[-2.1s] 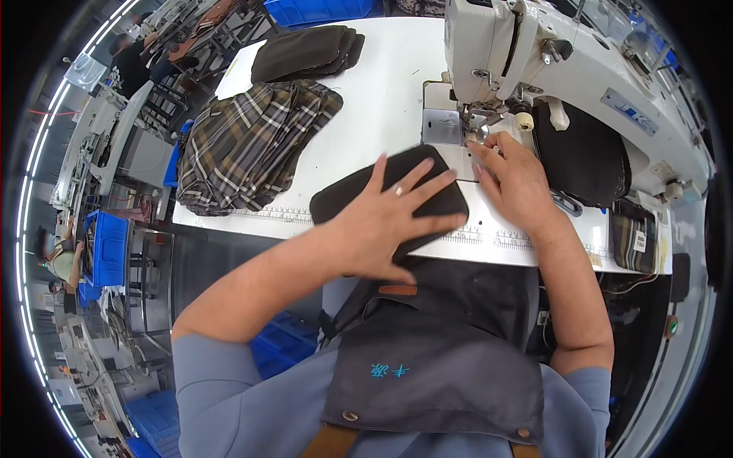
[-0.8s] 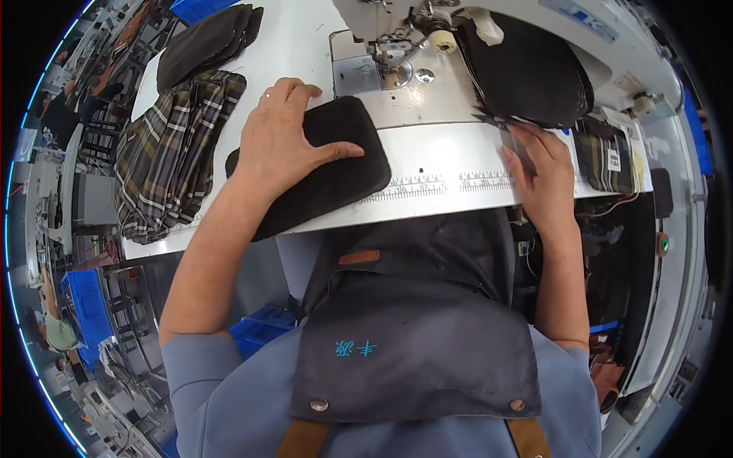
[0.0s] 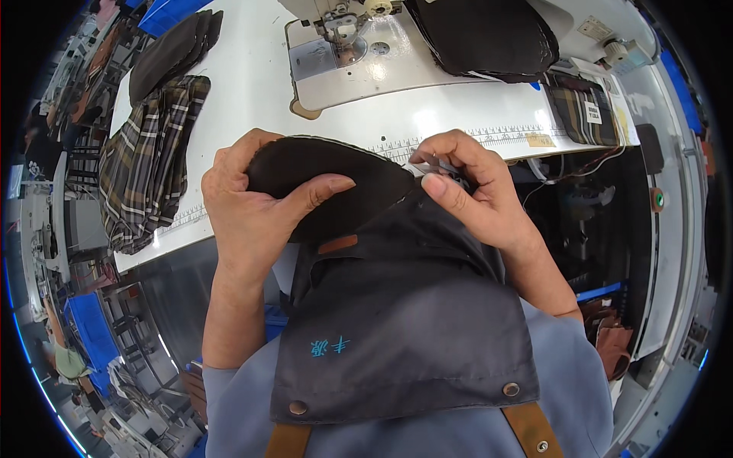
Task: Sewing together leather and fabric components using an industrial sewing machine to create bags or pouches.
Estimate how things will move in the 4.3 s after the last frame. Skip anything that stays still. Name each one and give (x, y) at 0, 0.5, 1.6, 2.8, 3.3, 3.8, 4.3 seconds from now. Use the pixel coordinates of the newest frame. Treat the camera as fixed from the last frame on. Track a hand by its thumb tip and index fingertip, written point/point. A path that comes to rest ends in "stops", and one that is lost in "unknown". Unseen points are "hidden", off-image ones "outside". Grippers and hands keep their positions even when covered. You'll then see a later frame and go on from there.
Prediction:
stitched black fabric panel: (330, 185) (349, 171) (298, 151) (163, 56) (122, 46) (53, 183) (80, 205)
thread snips: (440, 171) (437, 170) (449, 152) (458, 166) (423, 139) (292, 101) (323, 123)
bunch of stitched black panels: (174, 55) (174, 55) (174, 55) (174, 55) (132, 23) (168, 110) (192, 120)
left hand: (340, 183)/(292, 155) (344, 175)/(307, 152) (335, 170)/(300, 154) (198, 28)/(183, 27) (131, 6)/(123, 14) (160, 90)/(148, 82) (191, 90)/(178, 85)
right hand: (424, 182)/(414, 161) (413, 182)/(408, 161) (419, 174)/(427, 147) (438, 166)/(448, 159) (407, 160)/(407, 138) (279, 124)/(289, 107) (306, 142)/(315, 120)

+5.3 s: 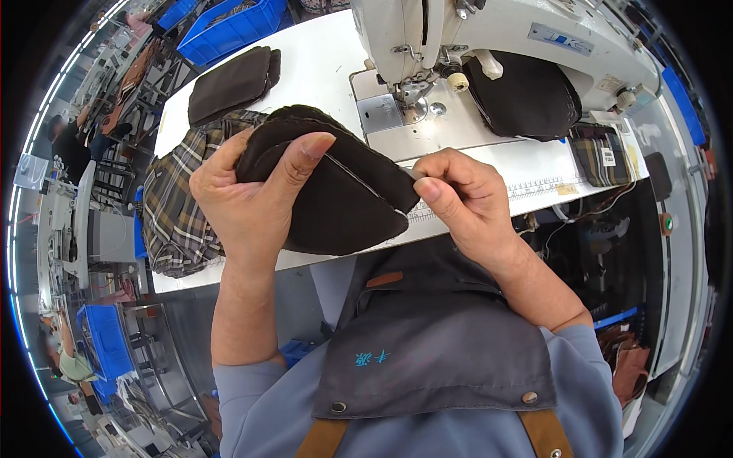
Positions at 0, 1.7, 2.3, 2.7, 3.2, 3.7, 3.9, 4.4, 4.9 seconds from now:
stitched black fabric panel: (328, 199) (224, 88) stops
thread snips: (433, 182) (447, 197) (527, 168) (537, 158) (542, 152) stops
bunch of stitched black panels: (346, 160) (244, 83) stops
black fabric panel: (525, 96) (525, 96) (539, 93) (555, 107) (431, 199) (425, 183) (434, 180) (438, 174) (491, 204)
plaid fabric panel: hidden hidden hidden hidden hidden (210, 188) (210, 188) (172, 165) (351, 211)
left hand: (324, 137)/(297, 124) (237, 44)/(230, 46) (513, 156)/(520, 128) (518, 138)/(538, 124) (431, 286)/(450, 269) (386, 276)/(391, 248) (207, 203)/(200, 193) (145, 173)/(148, 184) (356, 157)/(343, 142)
right hand: (413, 184)/(410, 180) (436, 215)/(433, 180) (515, 172)/(523, 158) (535, 162)/(538, 147) (442, 161)/(430, 147) (446, 142)/(439, 127) (471, 136)/(457, 123) (481, 137)/(465, 130) (526, 163)/(515, 160)

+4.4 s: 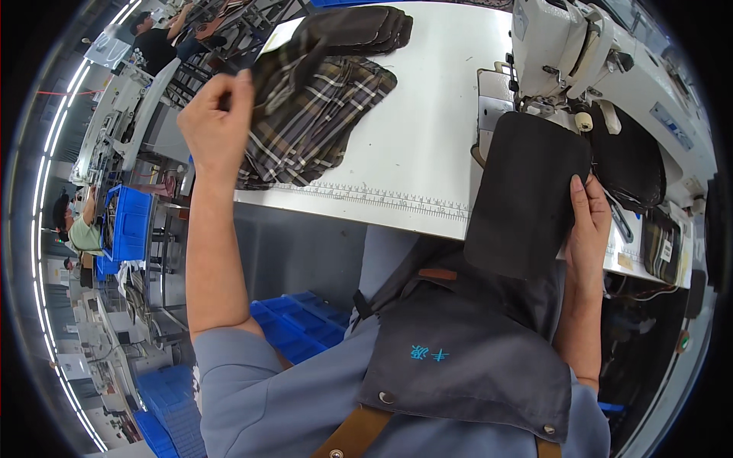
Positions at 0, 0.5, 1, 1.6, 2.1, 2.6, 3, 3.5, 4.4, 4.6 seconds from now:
black fabric panel: (528, 195) (562, 241) (488, 216) (499, 222) (497, 221) (474, 208) (465, 178) (468, 169) (475, 163) (484, 155)
plaid fabric panel: (278, 78) (438, 194) (506, 153) hidden hidden hidden hidden hidden hidden hidden
left hand: (246, 75)/(243, 87) (462, 146)/(454, 126) (483, 151)/(482, 158) (496, 176)/(493, 168) (498, 169)/(493, 165) (491, 145)/(486, 142) (497, 117)/(491, 111) (501, 109)/(493, 100) (497, 151)/(498, 126) (485, 227)/(500, 210)
right hand: (576, 179)/(564, 165) (607, 220)/(598, 213) (522, 179)/(529, 185) (519, 196)/(529, 205) (513, 198)/(531, 203) (519, 204)/(513, 180) (521, 155)/(513, 144) (523, 150)/(516, 140) (526, 156)/(521, 142) (535, 197)/(534, 181)

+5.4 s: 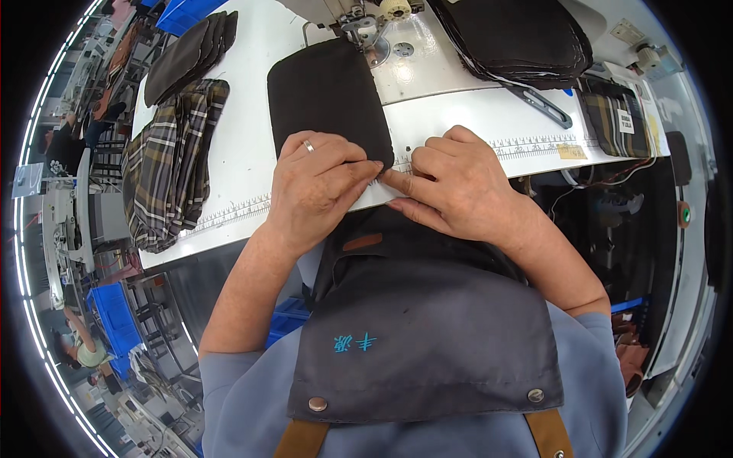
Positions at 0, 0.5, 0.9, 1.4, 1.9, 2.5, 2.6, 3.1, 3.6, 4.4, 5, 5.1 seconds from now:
black fabric panel: (330, 114) (329, 113) (331, 114) (330, 114) (327, 112) (325, 111) (324, 111) (325, 107) (326, 108) (315, 63) (314, 53) (312, 49)
left hand: (365, 174)/(373, 165) (362, 179)/(370, 172) (368, 185)/(373, 178) (362, 183)/(368, 178) (363, 169)/(359, 166) (341, 167)/(347, 163) (338, 171)/(344, 166) (357, 172)/(365, 152) (372, 147)/(382, 105) (353, 82)/(349, 59) (346, 102)/(363, 85) (344, 94)/(361, 79)
right hand: (403, 203)/(394, 178) (406, 201)/(399, 181) (411, 185)/(414, 171) (405, 176)/(400, 159) (397, 159)/(395, 148) (399, 156)/(395, 147) (401, 162)/(394, 150) (403, 172)/(406, 165) (406, 168)/(406, 156) (381, 98)/(384, 92) (388, 89)/(391, 85) (389, 87)/(380, 74)

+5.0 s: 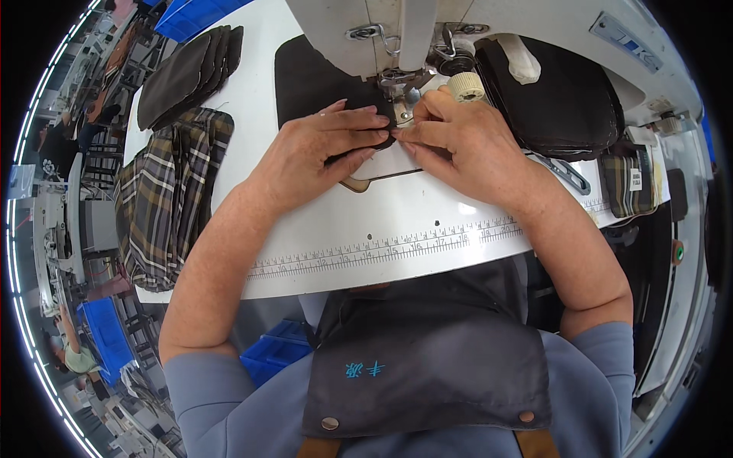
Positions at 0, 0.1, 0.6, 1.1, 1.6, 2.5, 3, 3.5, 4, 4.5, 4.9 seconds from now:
black fabric panel: (332, 94) (330, 88) (306, 103) (308, 129) (308, 146) (314, 145) (314, 129) stops
left hand: (366, 153)/(385, 136) (363, 144)/(382, 128) (377, 129)/(380, 105) (365, 127)/(377, 105) (373, 141)/(386, 109) (375, 191)/(392, 161) (375, 161)/(390, 129) (369, 160)/(386, 145) (373, 151)/(373, 139) (370, 146)/(369, 137) (352, 156)/(375, 135)
right hand: (413, 145)/(415, 139) (414, 141)/(404, 125) (410, 136)/(399, 107) (414, 136)/(403, 117) (415, 150)/(412, 142) (420, 195)/(404, 176) (419, 174)/(406, 154) (419, 168)/(407, 152) (405, 150)/(400, 136) (399, 149)/(398, 133) (402, 143)/(402, 135)

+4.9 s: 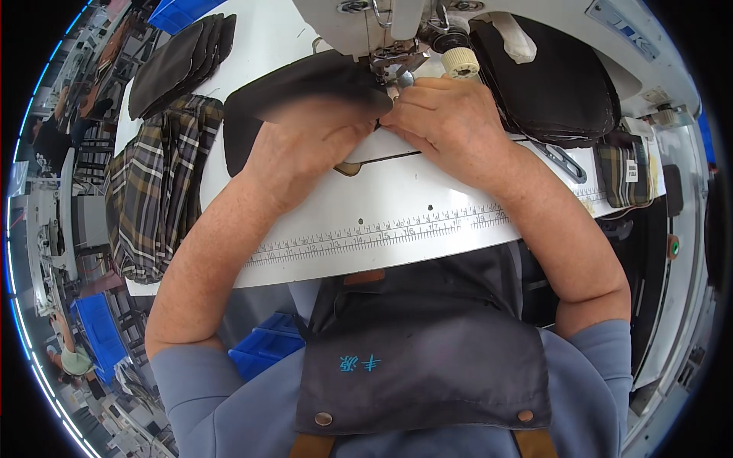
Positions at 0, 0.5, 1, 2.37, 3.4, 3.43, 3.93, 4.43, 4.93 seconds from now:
black fabric panel: (305, 108) (301, 101) (297, 111) (337, 175) (342, 161) (340, 162) (340, 160) (341, 164) (345, 165)
left hand: (345, 142)/(368, 120) (337, 136)/(377, 117) (344, 116)/(365, 84) (375, 125)/(373, 85) (389, 240)/(396, 189) (386, 244)/(392, 195) (359, 227)/(378, 216) (378, 241)/(388, 232) (389, 219)/(404, 189)
right hand: (396, 128)/(396, 120) (401, 137)/(406, 127) (402, 123)/(399, 96) (411, 123)/(397, 95) (419, 134)/(408, 112) (421, 137)/(410, 114) (419, 238)/(411, 220) (426, 240)/(430, 232) (430, 230)/(426, 221)

